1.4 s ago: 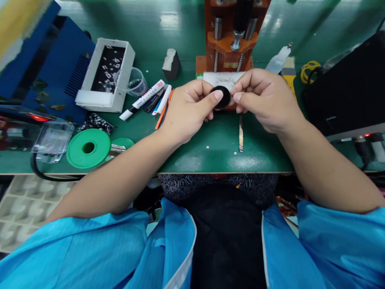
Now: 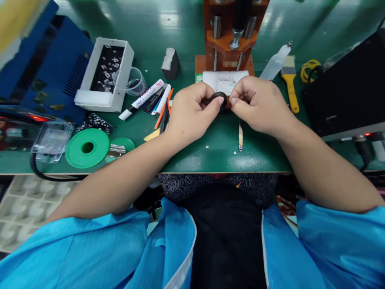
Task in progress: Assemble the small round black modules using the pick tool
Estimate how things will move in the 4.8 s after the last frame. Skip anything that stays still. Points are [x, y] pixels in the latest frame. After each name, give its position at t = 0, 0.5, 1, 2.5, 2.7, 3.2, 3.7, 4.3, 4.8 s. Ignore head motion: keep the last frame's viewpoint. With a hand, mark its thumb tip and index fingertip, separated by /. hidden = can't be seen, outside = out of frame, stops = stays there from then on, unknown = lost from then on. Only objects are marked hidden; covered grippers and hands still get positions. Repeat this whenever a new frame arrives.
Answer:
left hand: [220, 99]/[208, 109] [226, 97]/[210, 108] [221, 104]/[211, 113] [241, 95]/[216, 108] [242, 97]/[216, 109] [241, 97]/[217, 109] [242, 94]/[216, 105] stops
right hand: [227, 106]/[233, 106] [223, 106]/[230, 109] [224, 111]/[234, 111] [226, 108]/[226, 101] [226, 105]/[228, 102] [224, 107]/[228, 102] [222, 112]/[228, 99] [219, 109]/[228, 98] [219, 114]/[229, 99]

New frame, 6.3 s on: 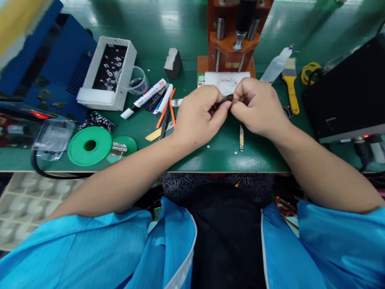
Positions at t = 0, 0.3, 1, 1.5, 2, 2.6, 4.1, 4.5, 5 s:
small round black module: [224, 100] [225, 99] [220, 92] [221, 93] [226, 102] [221, 92] [232, 143] [221, 151] [220, 154]
pick tool with tape-wrapped handle: [242, 135] [242, 135] [242, 135] [242, 135] [242, 135] [242, 135] [242, 135] [253, 126] [249, 139]
left hand: [230, 101]/[216, 112] [231, 98]/[214, 110] [228, 85]/[206, 102] [229, 87]/[209, 102] [228, 103]/[219, 112] [231, 87]/[210, 101] [229, 146]/[235, 143] [221, 149]/[223, 136] [219, 160]/[229, 151]
right hand: [231, 105]/[239, 105] [232, 104]/[239, 103] [226, 99]/[230, 103] [223, 99]/[231, 103] [228, 107]/[236, 106] [222, 102]/[232, 105] [238, 132]/[239, 132] [250, 132]/[246, 123] [254, 141]/[250, 140]

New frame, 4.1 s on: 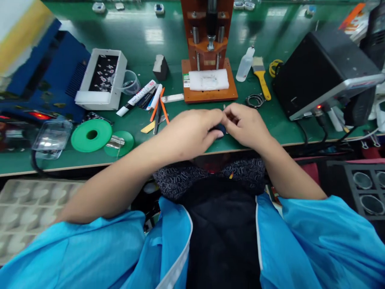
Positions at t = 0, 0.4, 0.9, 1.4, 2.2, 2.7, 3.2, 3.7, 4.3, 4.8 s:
small round black module: [219, 129] [211, 138] [210, 140] [211, 140] [208, 136] stops
pick tool with tape-wrapped handle: [224, 107] [235, 112] [232, 123] [254, 119] [236, 142] [233, 143] stops
left hand: [216, 131]/[221, 128] [210, 135]/[211, 125] [209, 144]/[217, 136] [212, 143]/[216, 137] [212, 138]/[213, 135] [211, 137]/[212, 135] stops
right hand: [223, 120]/[223, 119] [235, 121]/[231, 113] [239, 128]/[235, 126] [257, 119]/[258, 120] [226, 142]/[223, 145] [225, 142]/[224, 147] stops

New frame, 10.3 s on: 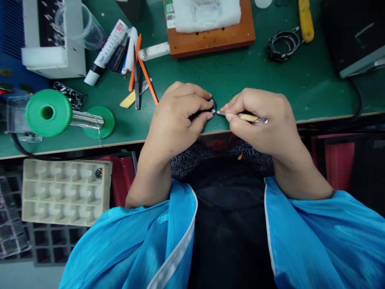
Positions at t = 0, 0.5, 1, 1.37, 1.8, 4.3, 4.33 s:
left hand: [209, 111]/[217, 112] [209, 110]/[216, 112] [209, 110]/[216, 111] [202, 108]/[214, 111] [204, 107]/[216, 111] stops

